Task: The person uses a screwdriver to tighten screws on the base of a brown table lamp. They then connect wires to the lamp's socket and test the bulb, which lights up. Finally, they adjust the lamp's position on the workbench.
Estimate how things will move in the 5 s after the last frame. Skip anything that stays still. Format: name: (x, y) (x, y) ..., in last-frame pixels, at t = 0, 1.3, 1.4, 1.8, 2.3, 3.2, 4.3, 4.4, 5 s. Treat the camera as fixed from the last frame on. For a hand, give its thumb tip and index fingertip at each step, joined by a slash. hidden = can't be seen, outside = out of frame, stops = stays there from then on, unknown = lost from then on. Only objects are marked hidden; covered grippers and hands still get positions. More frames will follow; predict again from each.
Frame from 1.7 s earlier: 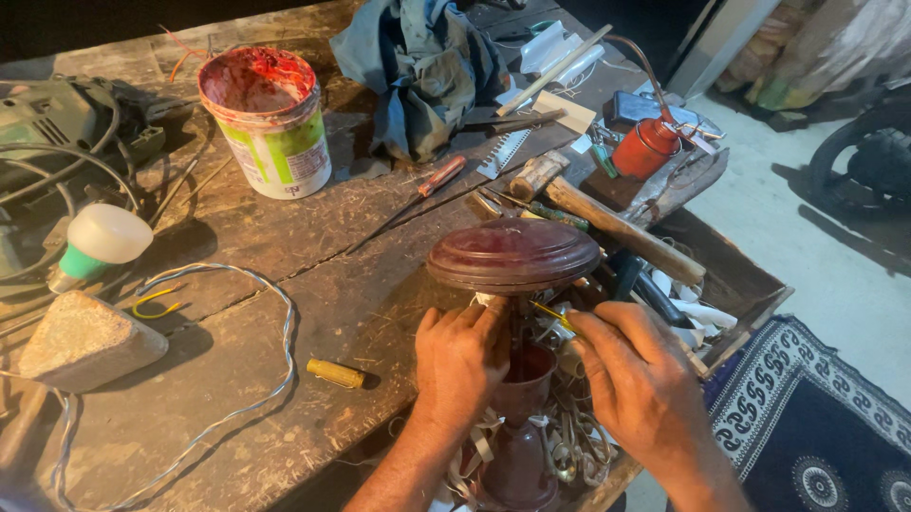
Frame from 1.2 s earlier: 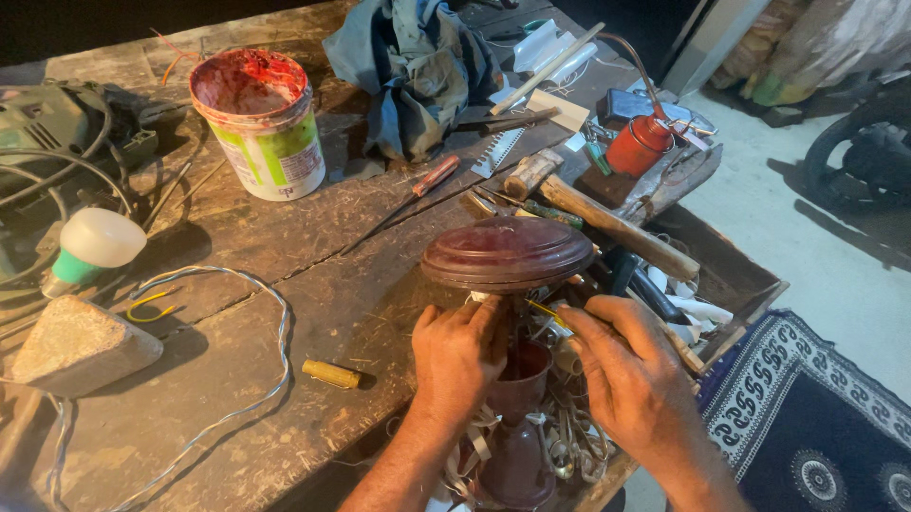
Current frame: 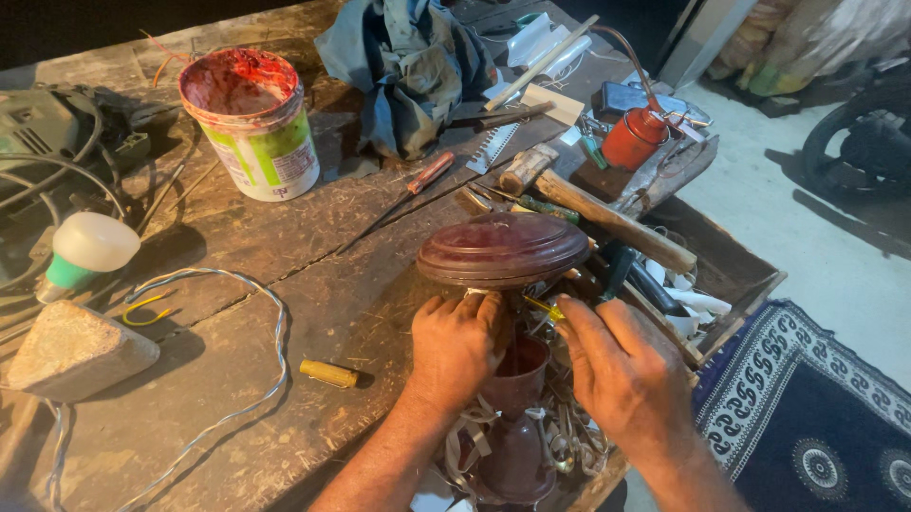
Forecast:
right hand: (564, 330)/(563, 292) (561, 326)/(573, 311) (558, 328)/(577, 312) (559, 334)/(567, 307) (552, 324)/(577, 316) (547, 327)/(571, 322) (568, 326)/(563, 306) (558, 323)/(570, 309) (565, 331)/(567, 314)

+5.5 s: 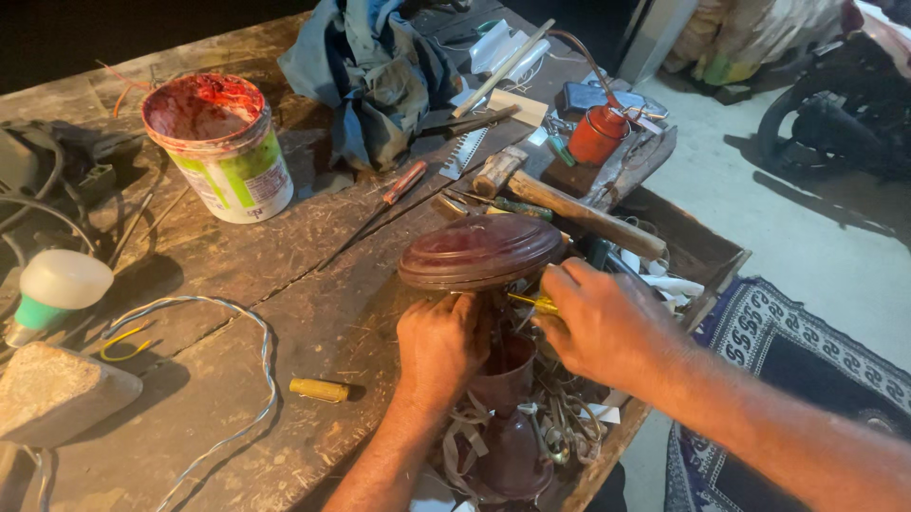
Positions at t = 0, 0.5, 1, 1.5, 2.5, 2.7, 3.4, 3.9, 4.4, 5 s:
yellow tester screwdriver: (544, 304) (521, 289) (522, 295) (599, 323) (641, 428) (621, 420) (571, 438) (560, 421) (687, 297) (675, 311)
left hand: (485, 314)/(477, 301) (485, 321)/(480, 298) (480, 318)/(475, 302) (476, 311)/(471, 297) (558, 447)/(562, 400) (550, 442)/(544, 413) (546, 465)/(539, 441) (543, 457)/(522, 422) (474, 463)/(459, 430) (487, 422)/(468, 391)
right hand: (536, 320)/(559, 300) (527, 309)/(564, 309) (549, 317)/(563, 312) (562, 322)/(572, 298) (587, 438)/(590, 407) (597, 431)/(594, 398) (576, 431)/(574, 412) (577, 404)/(573, 391) (685, 313)/(694, 305) (595, 338)/(595, 330)

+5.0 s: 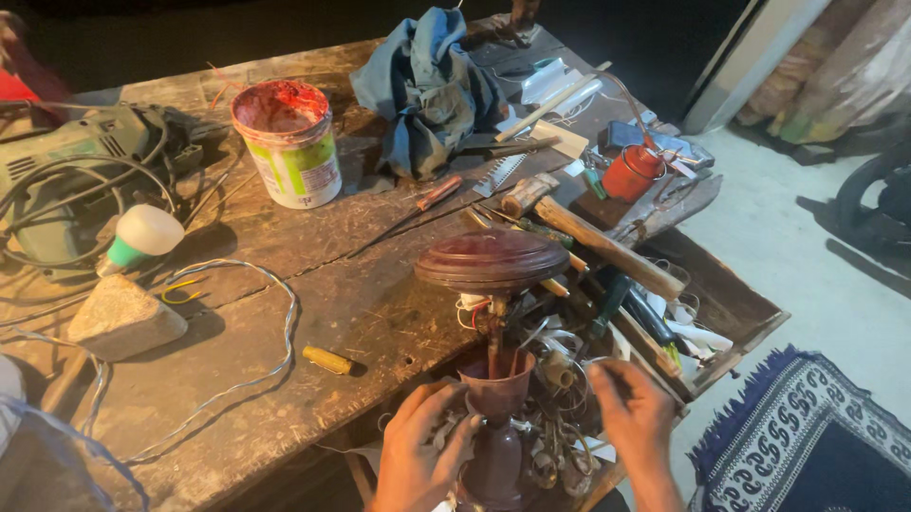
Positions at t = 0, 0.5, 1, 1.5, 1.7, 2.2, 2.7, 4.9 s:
brown table lamp: (494, 358) (493, 366) (529, 343) (500, 252) (472, 220) (449, 205) (448, 208) (445, 250)
left hand: (470, 423)/(458, 391) (503, 308)/(488, 238) (435, 274)/(398, 230) (391, 286)/(353, 250) (383, 289)/(354, 262) (366, 289)/(347, 256) (453, 220)/(435, 148) (467, 199)/(427, 132)
right hand: (597, 373)/(598, 365) (494, 438)/(528, 378) (572, 417)/(598, 336) (576, 209)/(566, 193) (483, 176)/(479, 161) (523, 170)/(536, 150) (455, 189)/(451, 167) unknown

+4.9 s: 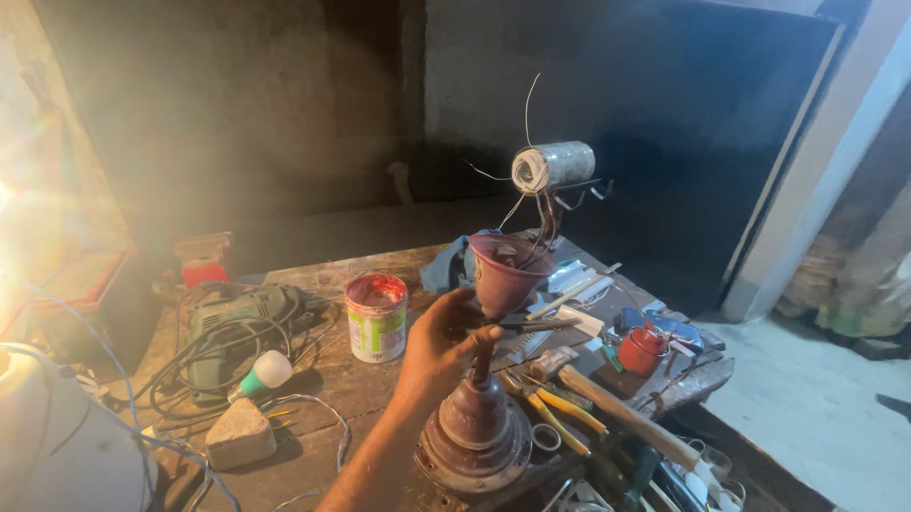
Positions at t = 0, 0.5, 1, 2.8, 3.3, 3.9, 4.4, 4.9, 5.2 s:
blue test wire: (168, 445) (168, 445) (168, 445) (121, 427) (464, 498) (553, 508) (532, 473) (531, 395) (545, 380)
left hand: (498, 336)/(476, 294) (499, 337)/(497, 298) (492, 331)/(476, 278) (117, 409)/(118, 388) outside outside (528, 495)/(525, 509) (520, 384)/(525, 370) (510, 359)/(524, 379)

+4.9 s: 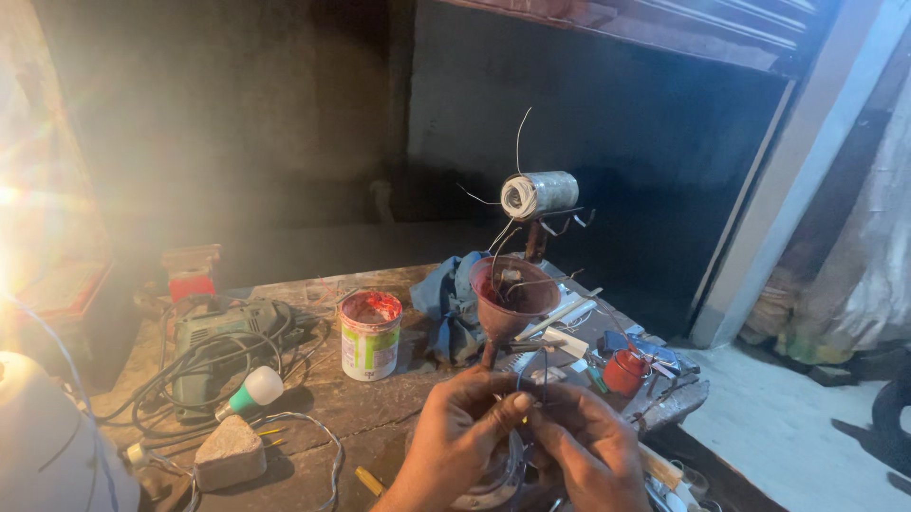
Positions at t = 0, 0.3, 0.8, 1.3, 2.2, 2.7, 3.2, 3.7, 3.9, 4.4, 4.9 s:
blue test wire: (530, 412) (543, 397) (554, 404) (520, 351) (526, 346) (534, 347) (531, 374) (546, 384) (544, 395) (539, 423) (585, 311)
left hand: (523, 401)/(526, 389) (515, 378)/(527, 396) (503, 377)/(514, 382) (489, 274)/(495, 303) (518, 260)/(519, 290) (520, 265)/(519, 299) (523, 295)/(528, 317) (540, 326)/(539, 340) (538, 346)/(540, 357) (460, 308)/(456, 299) (420, 251)/(428, 242)
right hand: (543, 418)/(536, 396) (577, 391)/(564, 373) (617, 353)/(600, 350) (597, 331)/(607, 331) (590, 326)/(593, 327) (603, 331)/(609, 332) (561, 356)/(566, 332) (568, 365)/(566, 341) (574, 372)/(575, 349) (613, 364)/(628, 350) (586, 353)/(599, 331)

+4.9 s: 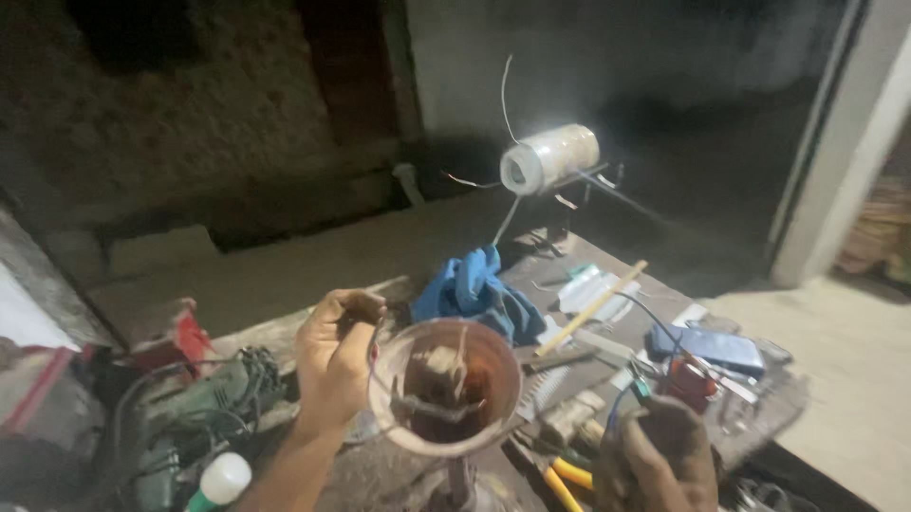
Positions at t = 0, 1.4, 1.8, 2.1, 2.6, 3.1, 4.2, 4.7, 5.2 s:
blue test wire: (615, 412) outside outside outside outside outside outside outside outside
left hand: (366, 323)/(375, 309) outside outside outside outside outside outside outside unknown
right hand: (633, 445)/(653, 409) outside outside outside outside outside outside outside outside

